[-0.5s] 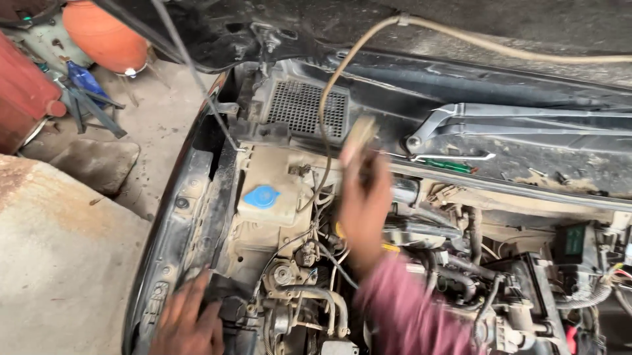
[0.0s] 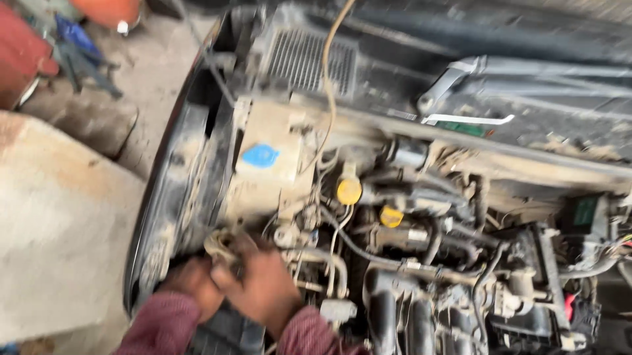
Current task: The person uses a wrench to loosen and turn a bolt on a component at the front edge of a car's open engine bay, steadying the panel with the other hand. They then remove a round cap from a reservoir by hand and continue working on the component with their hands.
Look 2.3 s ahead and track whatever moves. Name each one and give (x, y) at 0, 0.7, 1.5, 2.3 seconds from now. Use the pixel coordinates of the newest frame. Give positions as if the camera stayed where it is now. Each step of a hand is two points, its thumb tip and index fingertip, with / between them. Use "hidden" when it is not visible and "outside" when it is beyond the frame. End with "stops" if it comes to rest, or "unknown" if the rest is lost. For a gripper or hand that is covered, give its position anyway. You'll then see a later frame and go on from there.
left hand: (227, 272)/(225, 267) (235, 290)/(207, 274) (242, 289)/(211, 274) (242, 282)/(209, 263)
right hand: (216, 264)/(231, 229) (221, 259)/(241, 256) (229, 268)/(234, 253) (225, 260)/(237, 255)

